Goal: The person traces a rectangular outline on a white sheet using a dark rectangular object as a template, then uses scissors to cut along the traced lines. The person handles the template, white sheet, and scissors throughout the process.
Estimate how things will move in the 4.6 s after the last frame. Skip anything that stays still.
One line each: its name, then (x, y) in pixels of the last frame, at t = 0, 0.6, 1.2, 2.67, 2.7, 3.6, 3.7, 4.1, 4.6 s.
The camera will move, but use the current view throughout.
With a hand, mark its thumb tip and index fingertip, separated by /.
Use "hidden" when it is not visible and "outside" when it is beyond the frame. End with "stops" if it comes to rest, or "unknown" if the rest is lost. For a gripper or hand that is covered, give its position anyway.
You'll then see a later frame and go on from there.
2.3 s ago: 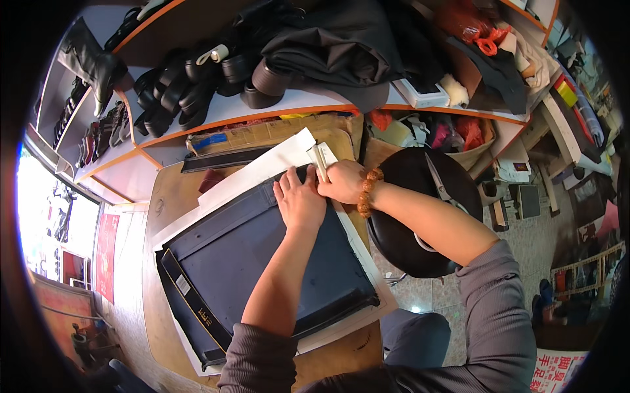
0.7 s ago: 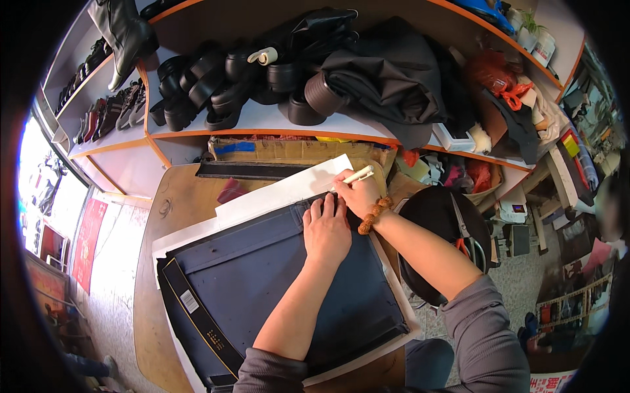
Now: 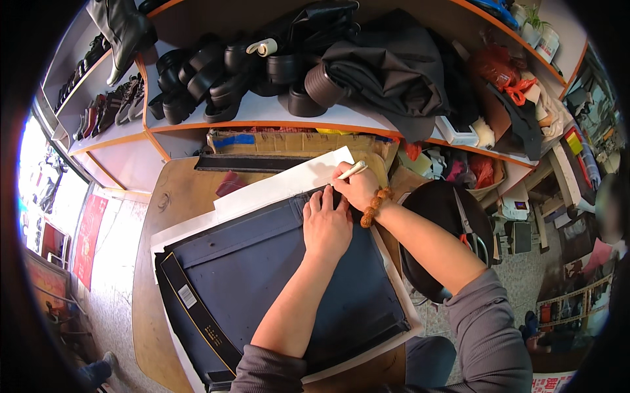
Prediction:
white pen: (349, 172) (354, 173) (367, 171) (343, 194) (344, 194) (341, 192) stops
left hand: (346, 213)/(343, 199) (349, 213)/(344, 192) (353, 212)/(347, 190) (243, 256)/(235, 238) (223, 268)/(214, 248) (317, 389)/(301, 361) (317, 392)/(303, 365) outside/(303, 365) (268, 377)/(243, 359)
right hand: (332, 179)/(334, 178) (338, 180)/(341, 179) (349, 177)/(352, 177) (319, 205)/(328, 179) (320, 204)/(328, 179) (319, 205)/(327, 176) (317, 206)/(326, 177) (315, 210)/(324, 180) (320, 208)/(327, 179)

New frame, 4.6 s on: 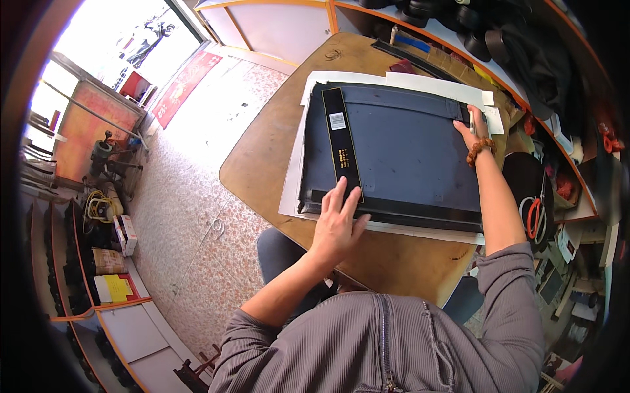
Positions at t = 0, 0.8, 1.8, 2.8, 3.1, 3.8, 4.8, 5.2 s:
white pen: (471, 120) (475, 122) (471, 120) (462, 123) (460, 125) (466, 216) (480, 257) (463, 253)
left hand: (364, 217)/(357, 189) (338, 242)/(326, 209) (319, 229)/(308, 208) (384, 230)/(383, 228) (385, 232)/(390, 225) (385, 229)/(396, 222) (371, 233)/(381, 227) (362, 230)/(374, 223)
right hand: (455, 122)/(469, 106) (457, 121)/(469, 106) (454, 121)/(468, 105) (448, 123)/(462, 108) (449, 123)/(462, 109) (450, 213)/(459, 192) (476, 242)/(484, 232) (456, 241)/(465, 226)

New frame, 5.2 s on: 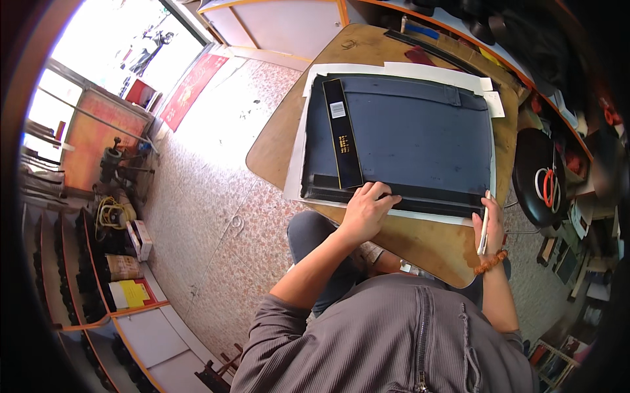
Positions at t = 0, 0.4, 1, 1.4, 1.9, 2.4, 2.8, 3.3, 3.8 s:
white pen: (484, 225) (488, 225) (489, 226) (485, 224) (490, 225) (475, 224) (466, 225) (472, 230) (508, 185)
left hand: (387, 207)/(399, 199) (386, 209)/(398, 197) (377, 202)/(385, 196) (383, 211)/(386, 199) (388, 211)/(391, 199) (383, 207)/(383, 201) (438, 188)/(447, 177) (471, 183)/(476, 164) (472, 184)/(479, 165)
right hand: (476, 215)/(484, 199) (480, 215)/(487, 198) (488, 209)/(491, 198) (476, 213)/(487, 198) (481, 213)/(490, 198) (473, 217)/(478, 202) (466, 216)/(470, 202) (469, 220)/(475, 205) (494, 168)/(494, 170)

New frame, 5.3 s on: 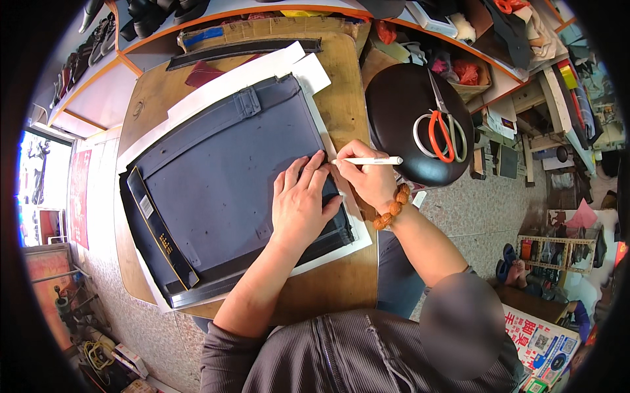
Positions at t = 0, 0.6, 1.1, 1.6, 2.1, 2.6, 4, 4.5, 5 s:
white pen: (368, 161) (367, 156) (369, 157) (371, 159) (371, 162) (373, 164) (375, 180) (377, 185) (378, 186)
left hand: (332, 198)/(327, 167) (331, 198)/(325, 167) (333, 203)/(326, 166) (334, 202)/(325, 167) (339, 210)/(331, 179) (340, 220)/(329, 176) (342, 222)/(341, 207) (341, 223)/(339, 207) (339, 226)/(339, 217)
right hand: (339, 162)/(343, 163) (339, 160)/(342, 160) (339, 167)/(342, 167) (342, 174)/(347, 174) (343, 176)/(347, 175) (343, 177)/(348, 177) (350, 197)/(354, 196) (351, 200)/(355, 199) (352, 202)/(357, 202)

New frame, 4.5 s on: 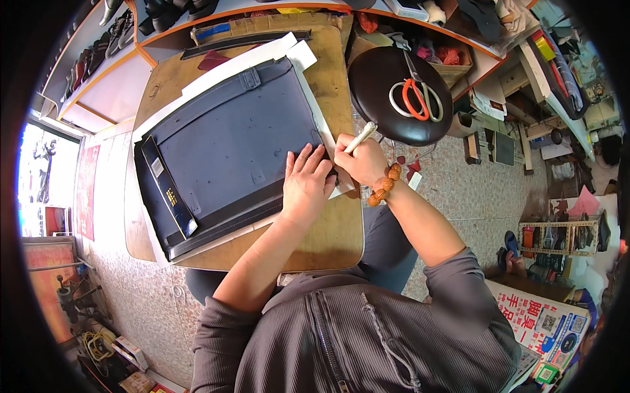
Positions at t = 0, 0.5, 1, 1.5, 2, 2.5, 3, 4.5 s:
white pen: (358, 140) (359, 141) (357, 145) (356, 149) (363, 143) (332, 147) (325, 155) (159, 176)
left hand: (330, 178)/(327, 163) (328, 180)/(327, 172) (328, 178)/(325, 164) (327, 179)/(325, 164) (332, 178)/(327, 165) (328, 171)/(324, 145) (282, 160)/(270, 142) (191, 189)/(172, 178)
right hand: (336, 153)/(340, 153) (337, 155)/(341, 155) (337, 161)/(343, 161) (339, 168)/(345, 168) (337, 135)/(334, 132) (313, 136)/(310, 126) (312, 153)/(308, 132) (151, 192)/(153, 193)

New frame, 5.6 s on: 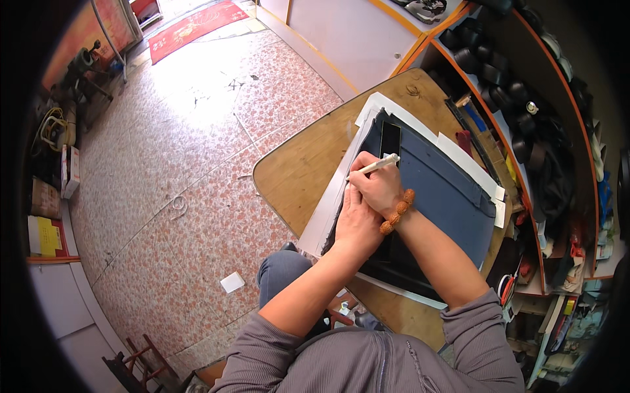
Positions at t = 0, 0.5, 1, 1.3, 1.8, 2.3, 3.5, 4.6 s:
white pen: (375, 166) (375, 170) (368, 187) (407, 235) (442, 282) (452, 291) (373, 177) (361, 197)
left hand: (384, 212)/(380, 181) (384, 213)/(382, 180) (372, 213)/(378, 186) (378, 208)/(377, 184) (364, 199)/(362, 173) (374, 207)/(372, 179) (383, 215)/(383, 184) (373, 205)/(374, 180)
right hand: (352, 172)/(354, 171) (352, 179)/(355, 179) (345, 195)/(347, 193) (394, 224)/(399, 210) (429, 280)/(455, 266) (438, 285)/(461, 268) (354, 180)/(356, 176) (343, 205)/(343, 201)

